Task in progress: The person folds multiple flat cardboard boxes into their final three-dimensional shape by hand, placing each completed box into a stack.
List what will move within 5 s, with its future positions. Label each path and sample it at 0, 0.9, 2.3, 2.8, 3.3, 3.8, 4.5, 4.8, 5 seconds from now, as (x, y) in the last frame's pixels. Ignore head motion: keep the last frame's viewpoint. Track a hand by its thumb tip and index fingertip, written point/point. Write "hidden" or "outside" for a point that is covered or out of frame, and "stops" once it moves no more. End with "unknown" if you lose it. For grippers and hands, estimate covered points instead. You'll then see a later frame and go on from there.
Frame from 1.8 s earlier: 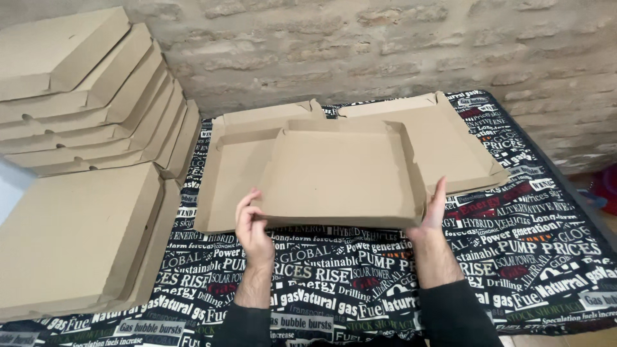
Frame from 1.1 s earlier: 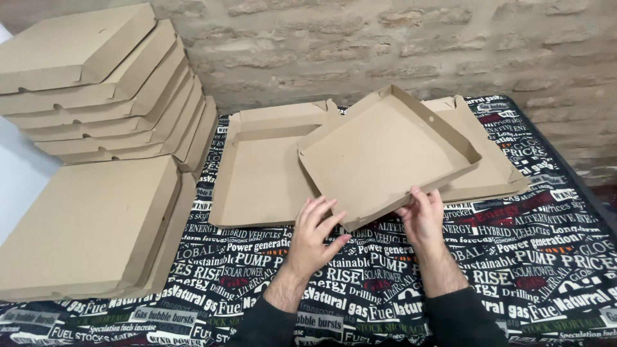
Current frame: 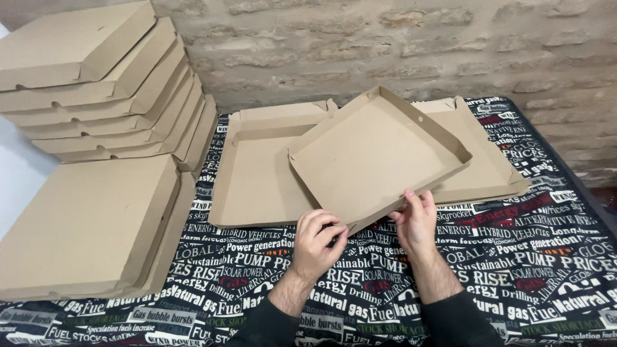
notched cardboard box lid: (379, 159) (419, 80) (276, 114) (267, 155) (279, 172) stops
left hand: (346, 229)/(345, 228) (235, 227)/(214, 205) (240, 228)/(223, 209) (241, 228)/(215, 208) (236, 229)/(208, 207) (237, 233)/(227, 205) (243, 231)/(230, 208) (229, 225)/(217, 209) (223, 228)/(210, 207)
right hand: (410, 193)/(413, 187) (421, 123)/(438, 102) (302, 140)/(302, 112) (277, 179)/(266, 157) (286, 219)/(270, 199) (333, 220)/(351, 166) (355, 190)/(357, 192) (345, 203)/(350, 189) (347, 211)/(349, 186)

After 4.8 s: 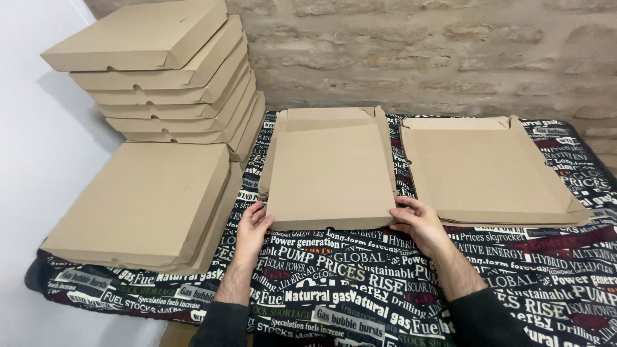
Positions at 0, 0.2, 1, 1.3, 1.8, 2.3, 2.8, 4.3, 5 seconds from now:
notched cardboard box lid: (331, 173) (330, 173) (339, 180) (299, 195) (142, 208) (147, 190) (141, 187) stops
cardboard box base with dark speck: hidden hidden hidden (336, 157) (336, 157) (336, 157) (336, 157) (371, 176) (391, 178)
left hand: (271, 218)/(260, 202) (267, 221)/(256, 199) (330, 232)/(310, 226) (276, 242)/(259, 238) (96, 260)/(79, 278) (94, 234)/(87, 257) (226, 239)/(220, 263) (402, 216)/(412, 194) (332, 225)/(330, 220)
right hand: (390, 211)/(394, 198) (391, 219)/(394, 195) (406, 200)/(394, 203) (406, 202)/(381, 210) (395, 206)/(381, 215) (391, 214)/(379, 221) (384, 220)/(377, 223) (413, 199)/(388, 200) (425, 195)/(417, 198)

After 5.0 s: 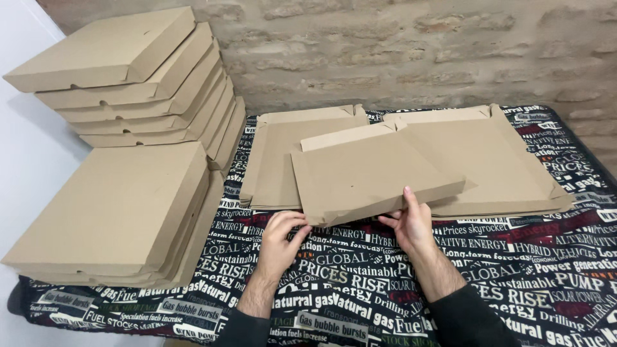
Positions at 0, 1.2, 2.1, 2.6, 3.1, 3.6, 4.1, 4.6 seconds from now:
cardboard box base with dark speck: (371, 175) (370, 173) (363, 192) (355, 189) (352, 221) (369, 171) (366, 176) (365, 176)
left hand: (311, 227)/(308, 223) (332, 227)/(322, 211) (291, 206)/(261, 187) (284, 203)/(271, 196) (269, 209)/(273, 205) (332, 240)/(317, 217) (342, 237)/(333, 231) (345, 238)/(332, 233)
right hand: (405, 190)/(399, 193) (400, 193)/(393, 194) (422, 187)/(413, 184) (456, 187)/(413, 167) (409, 190)/(412, 194) (417, 187)/(417, 187) (401, 190)/(403, 187) (394, 191)/(398, 186)

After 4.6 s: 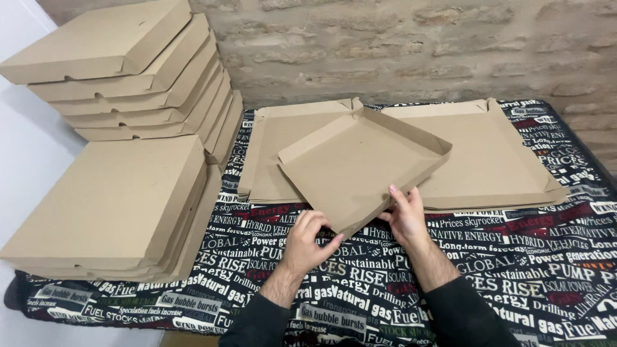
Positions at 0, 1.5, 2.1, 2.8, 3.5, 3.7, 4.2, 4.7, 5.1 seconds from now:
cardboard box base with dark speck: (362, 171) (318, 179) (321, 168) stops
notched cardboard box lid: (472, 153) (472, 153) (472, 153) (473, 152) (485, 161) (482, 165) (476, 166) (478, 167) (487, 170)
left hand: (343, 233)/(330, 228) (291, 228)/(257, 212) (372, 234)/(369, 212) (429, 201)/(424, 201) (449, 202)/(447, 201) (446, 221)/(442, 212) (413, 212)/(411, 211) (421, 213)/(414, 201) (401, 207)/(397, 199)
right hand: (392, 186)/(395, 182) (377, 195)/(384, 184) (443, 173)/(441, 170) (500, 208)/(497, 207) (526, 188)/(501, 184) (518, 189)/(504, 188) (498, 192)/(496, 197) (497, 193)/(494, 199) (569, 208)/(518, 179)

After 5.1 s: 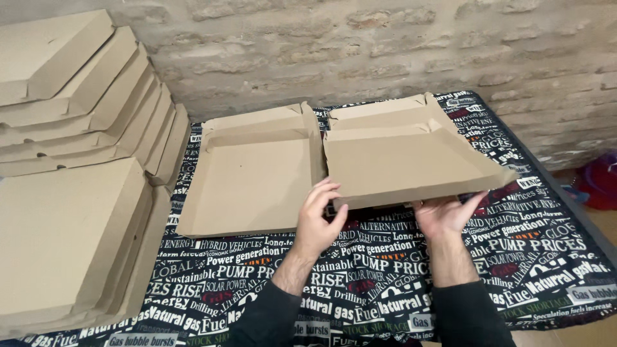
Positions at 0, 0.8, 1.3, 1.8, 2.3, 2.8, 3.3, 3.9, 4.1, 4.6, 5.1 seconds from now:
notched cardboard box lid: (410, 164) (349, 145) (361, 153) (360, 150) (361, 146) (332, 157) (339, 182) (344, 158) (344, 161) (346, 159) (348, 150)
left hand: (347, 206)/(342, 198) (300, 215)/(287, 188) (319, 223)/(314, 218) (318, 221)/(314, 218) (298, 212)/(293, 203) (260, 203)/(254, 192) (246, 206)/(254, 201) (327, 231)/(323, 224) (325, 231)/(320, 230) (323, 228)/(319, 228) (312, 220)/(297, 209)
right hand: (489, 189)/(449, 166) (389, 174)/(390, 171) (391, 178)/(392, 173) (388, 182)/(391, 176) (388, 183)/(393, 174) (447, 194)/(393, 155) (410, 176)/(398, 175) (379, 185)/(384, 173) stops

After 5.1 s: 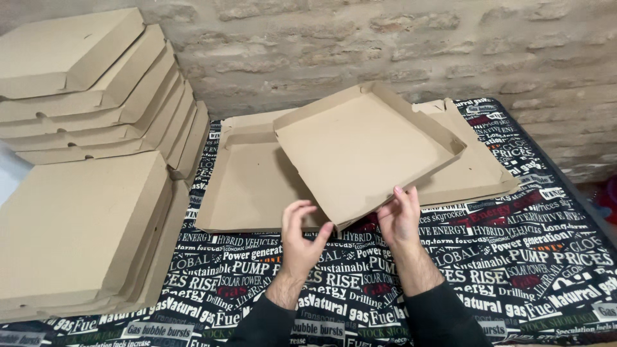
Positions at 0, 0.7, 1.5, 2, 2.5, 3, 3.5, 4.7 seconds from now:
notched cardboard box lid: (366, 152) (364, 182) (374, 148) (370, 148) (370, 147) (431, 126) (382, 107) (260, 156)
left hand: (329, 221)/(314, 209) (281, 213)/(279, 191) (341, 229)/(339, 217) (333, 225)/(332, 219) (334, 227)/(334, 225) (241, 236)/(188, 207) (242, 235)/(208, 216) (243, 234)/(217, 215)
right hand: (398, 189)/(402, 179) (468, 189)/(427, 172) (403, 188)/(401, 182) (400, 188)/(395, 184) (400, 187)/(397, 182) (446, 176)/(449, 168) (398, 122)/(411, 105) (262, 180)/(252, 161)

